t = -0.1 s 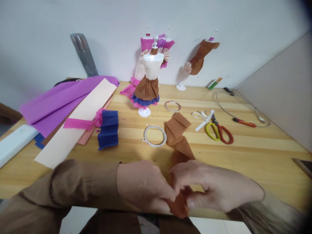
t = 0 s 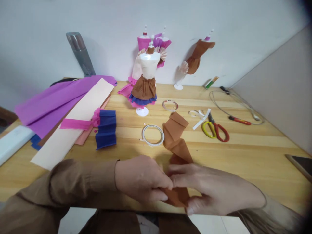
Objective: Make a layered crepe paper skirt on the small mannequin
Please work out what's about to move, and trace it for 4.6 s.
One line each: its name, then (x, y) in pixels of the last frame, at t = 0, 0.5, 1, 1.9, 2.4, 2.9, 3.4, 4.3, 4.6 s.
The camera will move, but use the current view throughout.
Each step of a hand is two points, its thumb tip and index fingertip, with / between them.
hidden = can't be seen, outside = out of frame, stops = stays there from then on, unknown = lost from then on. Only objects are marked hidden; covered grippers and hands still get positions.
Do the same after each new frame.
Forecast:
brown crepe paper strip: (179, 162) (172, 172) (162, 174) stops
white double-sided tape roll: (153, 135) (153, 135) (150, 133) (154, 127) (152, 127) (152, 117) (155, 118) (148, 136) (147, 136)
left hand: (164, 203)/(160, 199) (128, 177)/(128, 168) (140, 127)/(147, 129) (150, 131)/(147, 136) (151, 133)/(147, 139) (152, 119)/(145, 125) (154, 125)/(151, 131) (155, 123)/(151, 138) (154, 132)/(147, 140)
right hand: (181, 203)/(173, 195) (174, 158)/(169, 159) (159, 139)/(158, 141) (161, 130)/(158, 131) (163, 137)/(156, 135) (148, 143)/(147, 147) (165, 128)/(166, 122) (156, 135)/(154, 135) (154, 136)/(153, 138)

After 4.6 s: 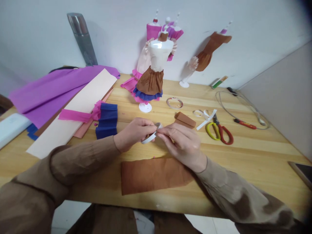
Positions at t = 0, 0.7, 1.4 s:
white double-sided tape roll: (151, 133) (157, 125) (163, 136)
left hand: (158, 129)/(151, 137) (160, 125)/(152, 136) (161, 126)/(159, 137)
right hand: (159, 134)/(157, 135) (165, 122)/(168, 128) (171, 119)/(171, 128)

